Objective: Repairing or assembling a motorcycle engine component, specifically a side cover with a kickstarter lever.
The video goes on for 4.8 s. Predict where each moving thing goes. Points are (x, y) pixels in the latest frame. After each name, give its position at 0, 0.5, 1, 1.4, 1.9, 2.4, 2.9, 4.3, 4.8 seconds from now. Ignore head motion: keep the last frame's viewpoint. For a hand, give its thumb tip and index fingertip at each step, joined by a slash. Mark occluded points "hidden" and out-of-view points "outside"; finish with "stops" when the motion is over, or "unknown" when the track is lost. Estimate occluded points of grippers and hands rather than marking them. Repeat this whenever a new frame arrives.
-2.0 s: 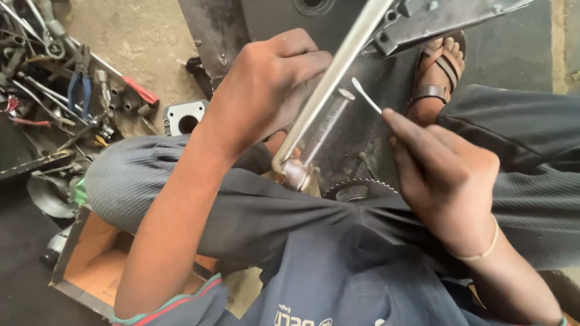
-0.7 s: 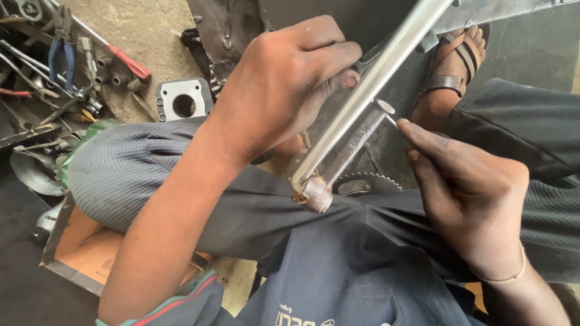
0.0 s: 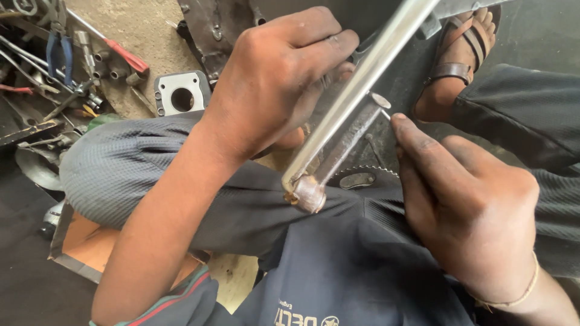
dark grey engine side cover with kickstarter lever: (372, 14) (363, 5) (371, 17) (379, 19) (374, 21) (374, 8) (355, 2) (371, 19) (366, 21)
small red-handled flat screwdriver: (389, 118) (410, 121) (397, 124) (400, 124) (400, 121) (407, 122) (413, 123) hidden hidden
left hand: (329, 67)/(351, 42) (343, 67)/(358, 42) (343, 66)/(358, 44) (348, 64)/(360, 42) (348, 69)/(359, 49) (338, 60)/(361, 38) (336, 82)/(363, 50) (338, 73)/(366, 48) (331, 68)/(362, 49)
right hand: (401, 149)/(397, 119) (425, 152)/(422, 119) (415, 158)/(410, 125) (419, 161)/(411, 125) (411, 155)/(404, 121) (389, 128)/(393, 107) (431, 153)/(430, 117) (425, 159)/(417, 125) (427, 151)/(410, 121)

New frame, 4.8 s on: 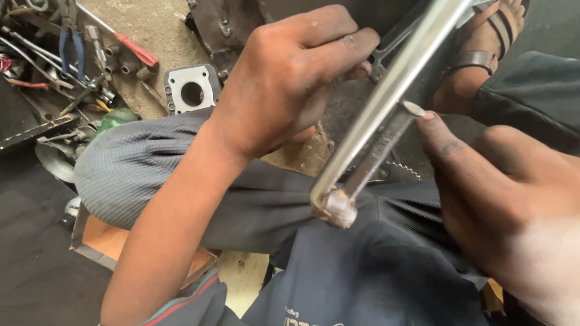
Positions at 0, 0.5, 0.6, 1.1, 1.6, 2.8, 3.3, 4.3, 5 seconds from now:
dark grey engine side cover with kickstarter lever: (372, 11) (363, 18) (367, 17) (366, 15) (368, 18) (344, 9) (324, 32) (333, 22) (328, 2)
small red-handled flat screwdriver: hidden (391, 109) (394, 111) (405, 126) (389, 109) hidden hidden (426, 126) (432, 125)
left hand: (335, 63)/(367, 43) (329, 69)/(360, 52) (327, 67)/(361, 53) (329, 67)/(363, 53) (338, 68)/(363, 54) (395, 77)/(378, 70) (390, 83)/(366, 82) (392, 87)/(368, 91) (386, 94)/(369, 86)
right hand: (439, 151)/(420, 119) (420, 162)/(403, 118) (417, 163)/(405, 119) (428, 174)/(415, 131) (411, 175)/(402, 125) (431, 172)/(438, 144) (448, 167)/(452, 151) (441, 180)/(447, 153) (443, 159)/(465, 132)

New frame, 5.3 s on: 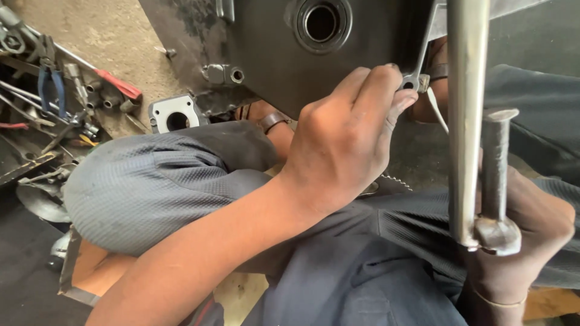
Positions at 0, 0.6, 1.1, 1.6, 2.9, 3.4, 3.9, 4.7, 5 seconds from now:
dark grey engine side cover with kickstarter lever: (340, 20) (343, 24) (343, 26) (346, 1) outside outside outside outside outside
small red-handled flat screwdriver: (446, 129) (441, 121) (438, 111) (480, 107) (542, 131) hidden hidden (488, 138) (443, 138)
left hand: (411, 94)/(390, 91) (409, 95)/(392, 87) (407, 94)/(393, 91) (409, 108)/(393, 102) (400, 96)/(391, 94) (413, 96)/(400, 82) (411, 103)/(403, 82) (322, 147)/(296, 138) (329, 150)/(307, 133)
right hand: (464, 179)/(478, 161) (463, 191)/(467, 170) (470, 192)/(466, 154) (495, 138)/(503, 103) (552, 170)/(553, 132) unknown

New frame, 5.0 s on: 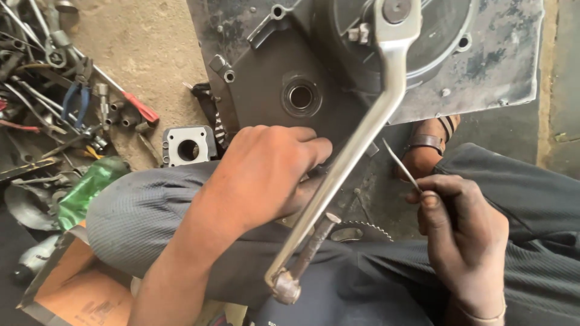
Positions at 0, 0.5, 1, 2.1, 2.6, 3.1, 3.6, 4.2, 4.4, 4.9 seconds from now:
dark grey engine side cover with kickstarter lever: (349, 54) (337, 63) (329, 66) (318, 72) (337, 77) (343, 79) (343, 83) (322, 85) (318, 85) (323, 87)
small red-handled flat screwdriver: (417, 186) (423, 184) (411, 167) (400, 164) (408, 181) (484, 185) (451, 204) (434, 156) (423, 161) hidden
left hand: (327, 178)/(312, 161) (317, 166)/(310, 168) (318, 169)/(305, 170) (354, 147)/(328, 158) (364, 144)/(344, 158) (373, 147)/(351, 157) (376, 149)/(353, 160) (360, 149)/(350, 155) (364, 155)/(353, 154) (370, 155)/(346, 158)
right hand: (432, 193)/(429, 185) (449, 218)/(441, 181) (428, 205)/(421, 169) (414, 194)/(411, 164) (414, 195)/(412, 173) (484, 192)/(464, 183) (453, 212)/(461, 191) (447, 186)/(440, 160) (442, 189)/(435, 163) (444, 176)/(437, 161)

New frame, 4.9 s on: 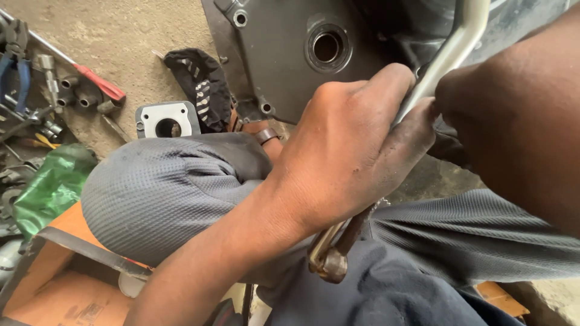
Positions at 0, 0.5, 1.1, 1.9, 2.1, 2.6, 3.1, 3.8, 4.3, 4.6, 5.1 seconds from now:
dark grey engine side cover with kickstarter lever: (372, 29) (376, 29) (412, 23) (415, 26) (402, 30) (384, 33) (375, 28) (361, 29) (366, 33) (401, 20) (391, 33)
small red-handled flat screwdriver: hidden hidden (463, 123) (478, 148) (475, 129) hidden hidden (467, 105) (427, 116) (469, 142) (425, 130)
left hand: (437, 105)/(401, 114) (438, 92)/(429, 114) (440, 70)/(434, 91) (460, 85)/(443, 97) (455, 88)/(436, 97) (449, 87)/(438, 96) (446, 80)/(441, 95) (474, 63)/(458, 83) (473, 45)/(458, 72) (471, 46)/(457, 75) (496, 53)/(468, 87)
right hand: (469, 130)/(459, 116) (457, 120)/(466, 123) (466, 138)/(460, 129) (475, 161)/(475, 142) (483, 156)/(491, 128) (445, 97)/(438, 89) (425, 129)/(441, 90) (473, 122)/(478, 118) (427, 125)/(427, 115) (468, 128)/(467, 150) (437, 126)/(425, 144)

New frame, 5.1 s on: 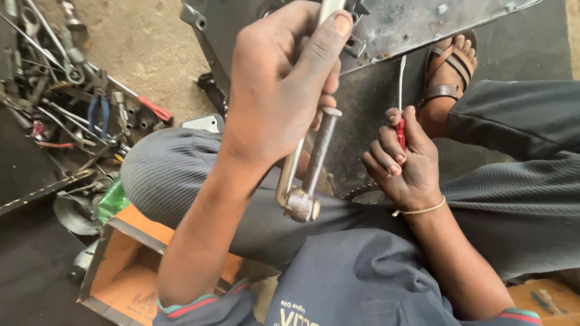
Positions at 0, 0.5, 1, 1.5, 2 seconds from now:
dark grey engine side cover with kickstarter lever: (254, 13) (458, 47) outside outside outside
small red-handled flat screwdriver: (400, 110) (408, 161) (428, 122) (408, 125) (382, 132)
left hand: (342, 14)/(348, 48) (351, 72)/(392, 76) (213, 68)/(235, 65) (229, 71)/(256, 59) (236, 67)/(260, 59)
right hand: (415, 106)/(397, 122) (446, 102)/(411, 85) (427, 134)/(399, 142) (402, 142)/(380, 144) (369, 139)/(363, 142)

